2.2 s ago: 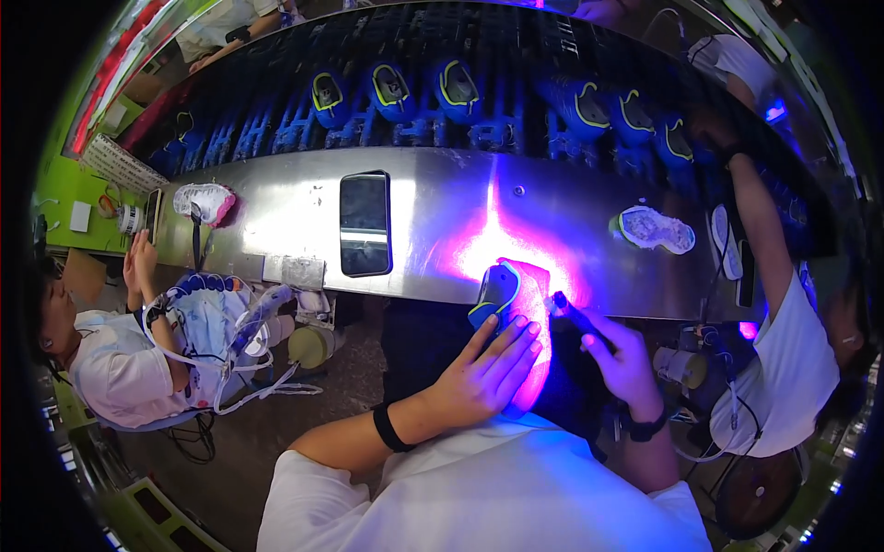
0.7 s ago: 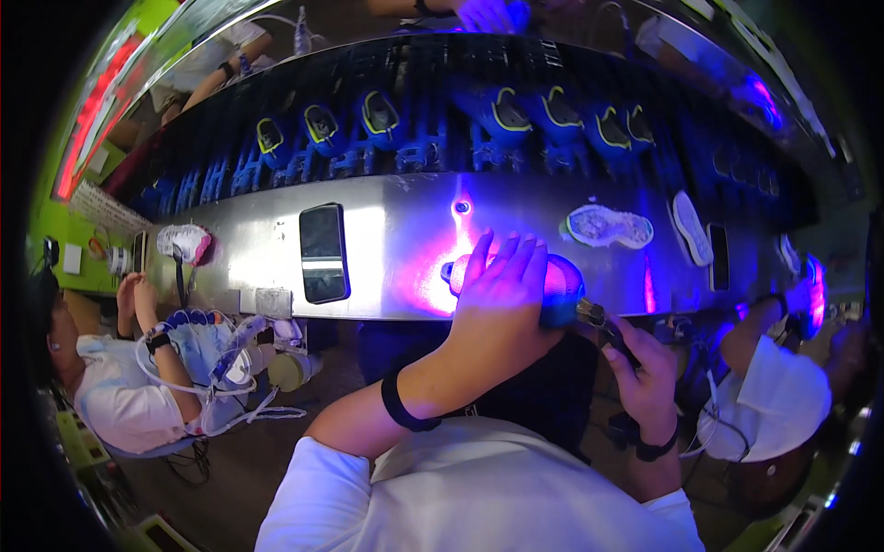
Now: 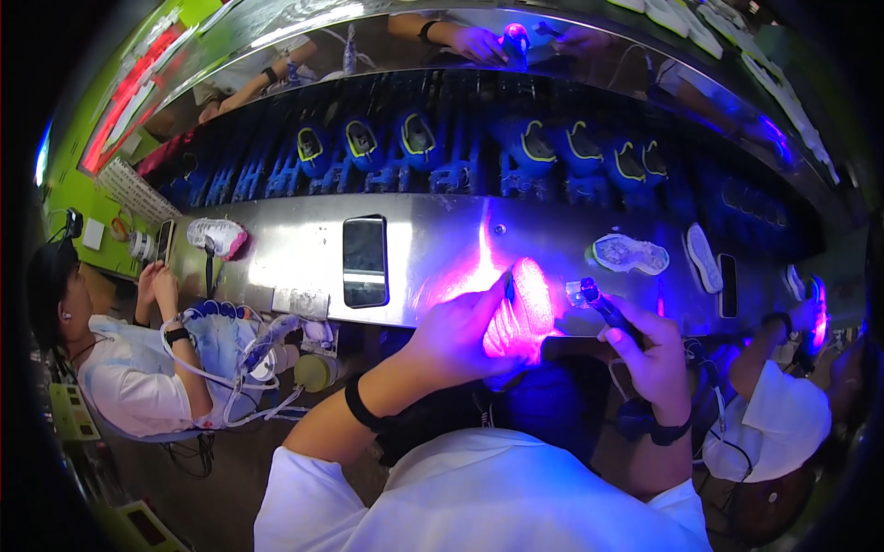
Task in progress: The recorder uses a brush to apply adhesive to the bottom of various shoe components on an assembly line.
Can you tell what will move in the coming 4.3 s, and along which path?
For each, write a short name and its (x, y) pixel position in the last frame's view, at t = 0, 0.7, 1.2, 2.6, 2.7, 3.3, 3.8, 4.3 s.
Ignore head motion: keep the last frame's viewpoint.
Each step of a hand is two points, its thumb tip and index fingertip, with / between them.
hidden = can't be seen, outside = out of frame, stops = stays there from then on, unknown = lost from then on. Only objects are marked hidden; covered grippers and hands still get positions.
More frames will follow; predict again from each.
black-handled adhesive brush: (608, 310) (612, 331) (608, 317) (638, 354) (638, 352) (597, 378) (602, 338) (664, 317)
blue shoe upper with lime collar: (517, 320) (552, 350) (561, 340) (556, 349) (554, 350) (517, 378) (478, 193) (437, 123)
left hand: (521, 356)/(509, 272) (559, 376)/(543, 324) (571, 346)/(542, 302) (523, 316)/(545, 334) (517, 319)/(549, 341) (490, 338)/(539, 361) (479, 203)/(451, 167) (470, 104)/(443, 90)
right hand: (610, 335)/(608, 298) (617, 357)/(615, 325) (608, 340)/(608, 308) (650, 371)/(648, 339) (648, 368)/(646, 335) (584, 388)/(587, 359) (607, 372)/(606, 335) (662, 346)/(667, 324)

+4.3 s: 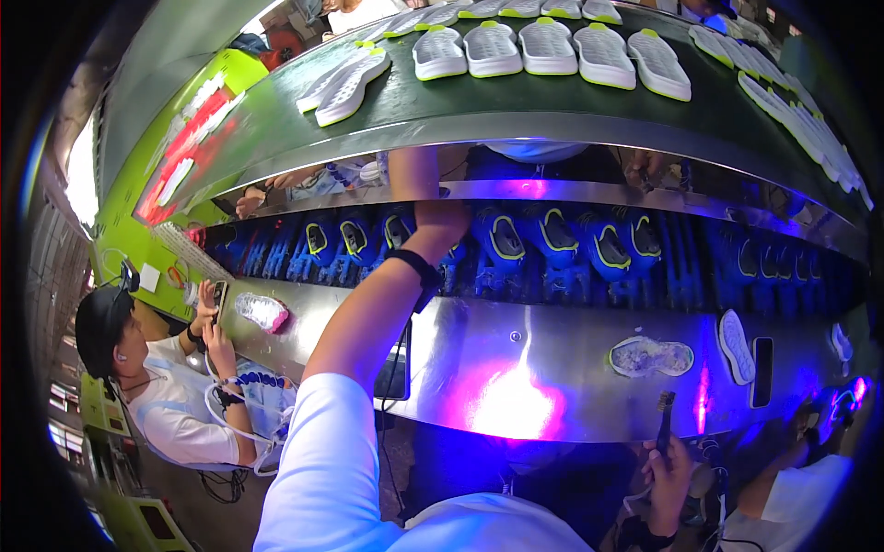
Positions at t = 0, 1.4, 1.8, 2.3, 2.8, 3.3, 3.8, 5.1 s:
black-handled adhesive brush: (664, 425) (644, 441) (555, 433) (545, 465) (554, 473) (578, 490) (605, 480) (581, 461)
blue shoe upper with lime collar: (445, 246) (408, 259) stops
blue shoe upper with lime collar: (557, 237) (515, 424) (483, 449) (482, 442) (487, 449) (515, 453) (541, 424) (509, 465)
left hand: (483, 214)/(461, 198) (538, 441)/(567, 422) (504, 485)/(495, 450) (480, 478)/(493, 456) (491, 482)/(503, 454) (530, 486)/(540, 446) (569, 454)/(567, 405) (499, 505)/(515, 439)
right hand: (656, 455)/(667, 431) (635, 463)/(644, 441) (565, 449)/(570, 431) (545, 476)/(549, 460) (555, 484)/(557, 468) (573, 503)/(576, 484) (593, 492)/(604, 476) (578, 479)/(586, 454)

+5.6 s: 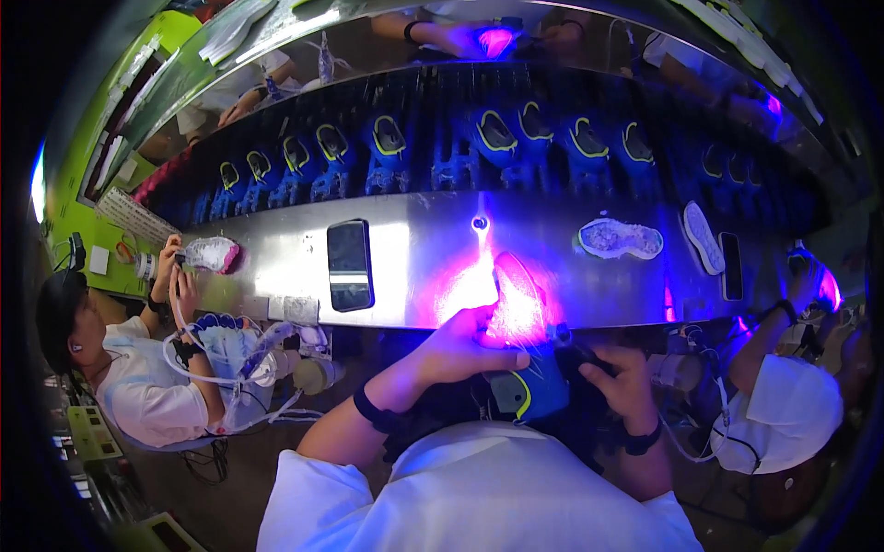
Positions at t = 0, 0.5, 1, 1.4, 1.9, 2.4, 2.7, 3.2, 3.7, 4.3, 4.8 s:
black-handled adhesive brush: (584, 353) (583, 381) (580, 388) (593, 357) (593, 339) (542, 368) (533, 331) (598, 307) (622, 310) (618, 318) (622, 308)
blue shoe upper with lime collar: (522, 338) (501, 346) (481, 360) (504, 360) (507, 346) (459, 375) (446, 368) (400, 168) (353, 151) stops
left hand: (528, 362)/(521, 317) (511, 366)/(500, 316) (477, 350)/(482, 334) (470, 334)/(496, 333) (473, 328)/(514, 345) (436, 352)/(487, 389) (421, 353)/(468, 333) (409, 164)/(374, 149) (441, 131)/(416, 96) (434, 162)/(412, 115) (430, 162)/(405, 107)
right hand: (584, 371)/(586, 348) (591, 400)/(588, 376) (581, 410)/(582, 383) (606, 382)/(607, 348) (607, 363)/(606, 330) (540, 384)/(539, 355) (531, 358)/(537, 325) (595, 349)/(600, 318) (620, 346)/(628, 317) (614, 352)/(622, 323) (620, 344)/(625, 314)

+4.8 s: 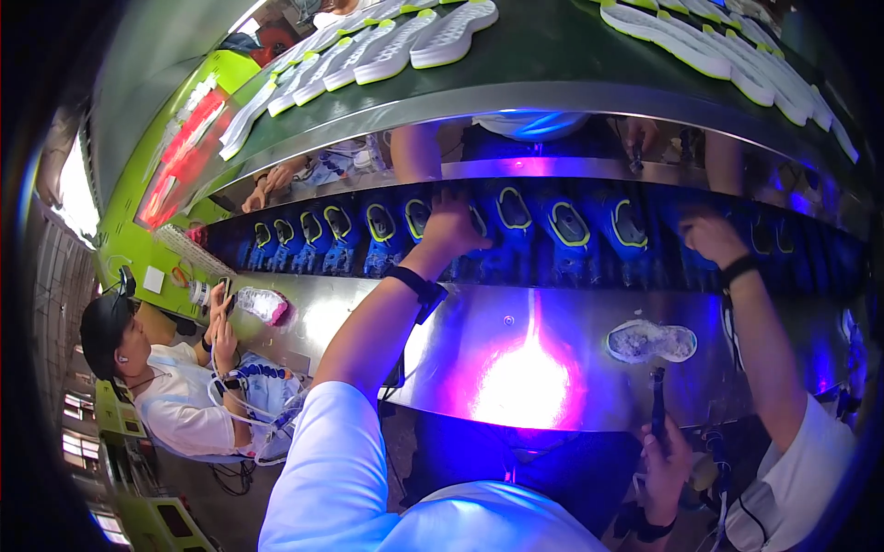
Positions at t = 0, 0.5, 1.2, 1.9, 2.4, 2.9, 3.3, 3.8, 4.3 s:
black-handled adhesive brush: (659, 406) (658, 426) (642, 411) (570, 438) (573, 455) (605, 477) (633, 466) (636, 406) (603, 419)
blue shoe upper with lime collar: (512, 215) (512, 237) (524, 404) (503, 432) (504, 431) (542, 436) (571, 410) (558, 373) (530, 431)
left hand: (490, 244)/(467, 184) (537, 263)/(522, 207) (532, 424)/(544, 386) (503, 472)/(513, 444) (502, 467)/(517, 439) (555, 469)/(560, 428) (599, 436)/(596, 384) (546, 400)/(563, 334) (516, 480)/(530, 397)
right hand: (650, 441)/(661, 411) (647, 454)/(660, 427) (634, 435)/(643, 413) (570, 453)/(576, 435) (572, 467)/(575, 451) (600, 492)/(602, 474) (623, 479)/(634, 461) (624, 426)/(633, 404) (604, 441)/(610, 415)

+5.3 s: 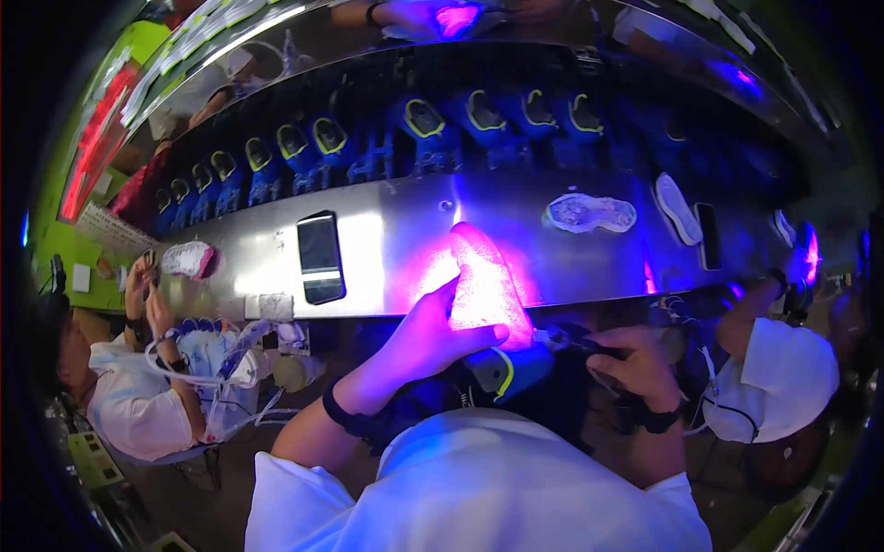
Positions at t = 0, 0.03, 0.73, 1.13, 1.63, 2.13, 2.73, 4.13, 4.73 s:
black-handled adhesive brush: (580, 344) (581, 348) (568, 344) (571, 305) (564, 362) (527, 334) (619, 281) (522, 299) (517, 312)
blue shoe upper with lime collar: (492, 306) (488, 307) (450, 336) (479, 316) (464, 365) (350, 242) (326, 127) (317, 136) (317, 136)
blue shoe upper with lime collar: (485, 117) (485, 117) (485, 117) (485, 117) (485, 117) (485, 117) (485, 117) (432, 339) (429, 324)
left hand: (506, 332)/(486, 283) (504, 327)/(488, 280) (439, 315)/(458, 340) (445, 300)/(490, 332) (427, 332)/(488, 347) (397, 253)/(383, 194) (360, 96)/(343, 87) (479, 377)/(456, 333) (454, 372)/(465, 342)
right hand: (589, 363)/(587, 339) (591, 370)/(588, 346) (574, 366)/(573, 334) (583, 327)/(580, 294) (552, 373)/(554, 342) (537, 363)/(534, 328) (619, 321)/(629, 287) (533, 320)/(534, 301) (527, 334)/(525, 316)

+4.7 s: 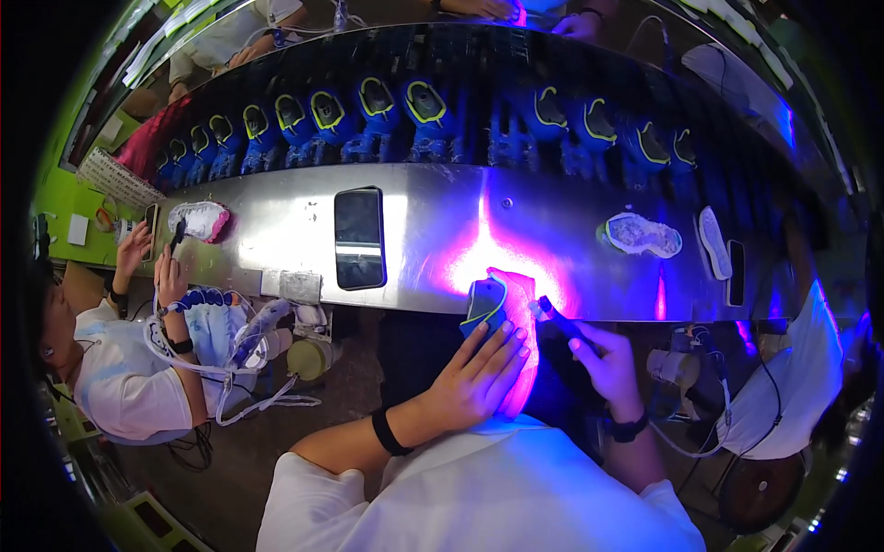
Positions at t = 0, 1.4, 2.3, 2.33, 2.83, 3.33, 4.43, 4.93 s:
black-handled adhesive brush: (565, 324) (663, 340) (639, 325) (641, 327) (630, 367) (640, 363) (663, 334) (635, 351)
blue shoe upper with lime collar: (504, 337) (598, 287) (583, 350) (585, 351) (599, 349) (608, 332) (592, 337) (604, 372)
left hand: (504, 382)/(522, 353) (619, 320)/(613, 252) (562, 399)/(566, 310) (564, 400)/(566, 310) (598, 379)/(585, 328) (611, 349)/(592, 305) (551, 315)/(585, 345) (573, 333)/(608, 342)
right hand: (574, 347)/(572, 329) (657, 361)/(665, 335) (644, 353)/(641, 326) (646, 356)/(642, 329) (629, 379)/(629, 358) (644, 381)/(640, 360) (672, 356)/(675, 325) (636, 370)/(639, 343)

